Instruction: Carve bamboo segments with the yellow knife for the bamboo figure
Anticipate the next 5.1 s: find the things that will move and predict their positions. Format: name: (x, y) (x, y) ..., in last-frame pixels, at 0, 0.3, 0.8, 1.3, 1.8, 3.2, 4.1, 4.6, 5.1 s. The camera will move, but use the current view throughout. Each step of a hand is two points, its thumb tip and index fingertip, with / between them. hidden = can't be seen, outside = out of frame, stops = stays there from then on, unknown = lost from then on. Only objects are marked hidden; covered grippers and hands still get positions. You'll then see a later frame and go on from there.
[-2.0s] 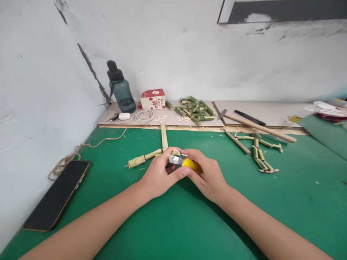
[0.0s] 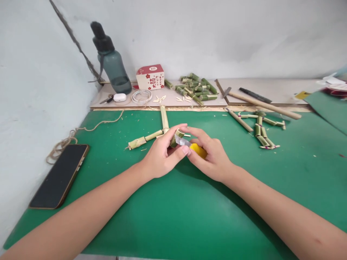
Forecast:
left hand: (189, 148)/(189, 127) (189, 148)/(188, 129) (189, 147)/(188, 128) (190, 148)/(186, 138) (189, 145)/(183, 142) (189, 143)/(178, 142) (189, 145)/(177, 147) stops
right hand: (186, 149)/(181, 129) (187, 149)/(180, 131) (186, 152)/(180, 130) (187, 150)/(180, 131) (187, 148)/(180, 130) (187, 147)/(184, 144) (186, 149)/(187, 152) (186, 148)/(187, 150) (186, 146)/(187, 147)

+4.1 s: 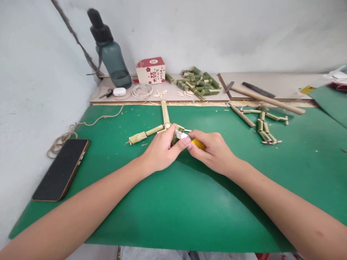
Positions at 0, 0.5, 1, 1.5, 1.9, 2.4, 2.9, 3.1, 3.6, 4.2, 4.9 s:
yellow utility knife: (198, 144) (198, 143) (199, 140) (199, 143) (198, 144) (198, 144) (199, 142) (199, 144) (199, 144) (202, 139) (205, 141)
left hand: (191, 139)/(178, 142) (193, 139)/(178, 143) (192, 137)/(176, 144) (191, 137)/(177, 140) (191, 138)/(178, 140) (189, 136)/(177, 143) (189, 136)/(177, 142) (190, 138)/(177, 142) (191, 139)/(176, 144) (190, 136)/(177, 141) (184, 145)/(181, 141)
right hand: (188, 144)/(188, 146) (188, 143)/(188, 144) (188, 140)/(188, 142) (188, 142)/(187, 143) (188, 144)/(186, 145) (188, 144)/(188, 145) (188, 142)/(188, 144) (188, 144)/(190, 148) (187, 145)/(191, 149) (190, 137)/(192, 136) (190, 140)/(190, 136)

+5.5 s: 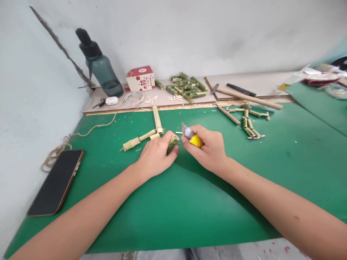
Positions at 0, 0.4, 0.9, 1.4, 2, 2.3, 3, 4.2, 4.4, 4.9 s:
yellow utility knife: (196, 141) (197, 136) (194, 139) (189, 142) (187, 146) stops
short green bamboo segment: (172, 143) (167, 135) (165, 132) (165, 131) (168, 134) stops
left hand: (176, 148)/(173, 146) (170, 136)/(172, 142) (172, 134)/(169, 133) (170, 136)/(173, 129) (177, 140)/(175, 136) (178, 140)/(174, 140) (176, 137)/(168, 146) (178, 139)/(174, 140) stops
right hand: (184, 138)/(186, 139) (184, 134)/(186, 133) (184, 138)/(186, 139) (175, 144)/(182, 143) (173, 146)/(179, 150) (173, 145)/(182, 150) (174, 143)/(185, 149) (172, 146)/(177, 149) stops

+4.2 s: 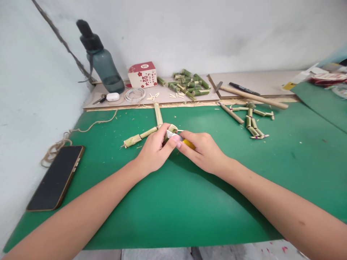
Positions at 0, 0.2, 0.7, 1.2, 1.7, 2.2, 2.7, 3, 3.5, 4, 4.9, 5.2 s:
yellow utility knife: (189, 144) (189, 144) (189, 144) (187, 145) (189, 142) (190, 142) (190, 141) (193, 135) (192, 139) stops
left hand: (180, 136)/(176, 137) (180, 136)/(176, 137) (180, 136)/(174, 139) (179, 137)/(174, 138) (180, 135)/(174, 137) (180, 134)/(169, 141) (180, 133)/(167, 143) (181, 133)/(166, 142) (183, 137)/(171, 138) (182, 138)/(170, 141) stops
right hand: (174, 143)/(179, 146) (174, 143)/(179, 146) (174, 143)/(178, 146) (175, 144)/(177, 142) (177, 141)/(175, 137) (177, 140)/(176, 139) (177, 139)/(176, 138) (184, 129)/(184, 131) (179, 137)/(180, 138) (178, 140)/(183, 145) (179, 140)/(174, 127) (179, 139)/(173, 128)

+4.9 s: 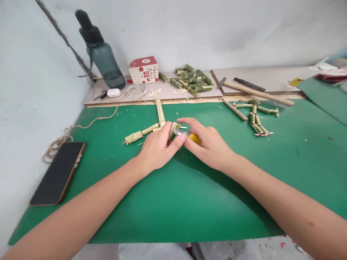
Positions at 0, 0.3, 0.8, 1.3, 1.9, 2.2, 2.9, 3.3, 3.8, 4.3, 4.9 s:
yellow utility knife: (194, 138) (195, 137) (194, 137) (194, 138) (195, 138) (197, 133) (195, 139) (196, 138) (237, 98) (197, 131) (196, 137)
short green bamboo segment: (173, 131) (174, 130) (173, 131) (175, 130) (175, 130) (175, 129) (174, 130) (174, 130) (191, 147) (186, 142) (179, 136)
left hand: (186, 135)/(173, 138) (186, 135)/(172, 139) (186, 135)/(173, 140) (185, 134)/(171, 140) (185, 136)/(173, 137) (185, 135)/(173, 140) (180, 135)/(175, 138) (180, 135)/(177, 138) (190, 148)/(183, 148) unknown
right hand: (181, 137)/(177, 124) (181, 136)/(175, 125) (181, 137)/(176, 126) (182, 136)/(178, 129) (182, 137)/(188, 145) (188, 127)/(194, 135) (180, 138)/(187, 145) (181, 137)/(188, 145) (219, 95)/(222, 111) (185, 129)/(187, 135) (181, 137)/(185, 141)

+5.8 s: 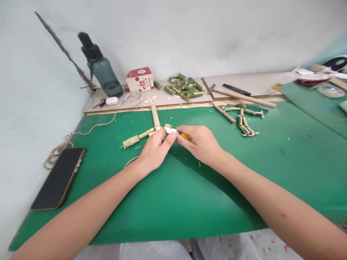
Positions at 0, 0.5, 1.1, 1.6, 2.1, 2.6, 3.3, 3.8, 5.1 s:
yellow utility knife: (185, 136) (196, 124) (185, 141) (185, 134) (190, 131) (194, 132) (189, 136) (217, 120) (223, 120)
short green bamboo segment: (167, 131) (166, 134) (164, 137) (166, 130) (169, 133) (172, 136) (171, 141) (170, 144) (182, 166)
left hand: (176, 131)/(171, 140) (177, 136)/(168, 142) (177, 141)/(170, 143) (176, 133)/(169, 139) unknown
right hand: (173, 135)/(176, 139) (185, 121)/(191, 129) (172, 141)/(178, 146) (177, 129)/(180, 134) (178, 128)/(181, 133) (183, 131)/(184, 126) (174, 135)/(175, 130) (202, 117)/(202, 112) (181, 122)/(176, 116)

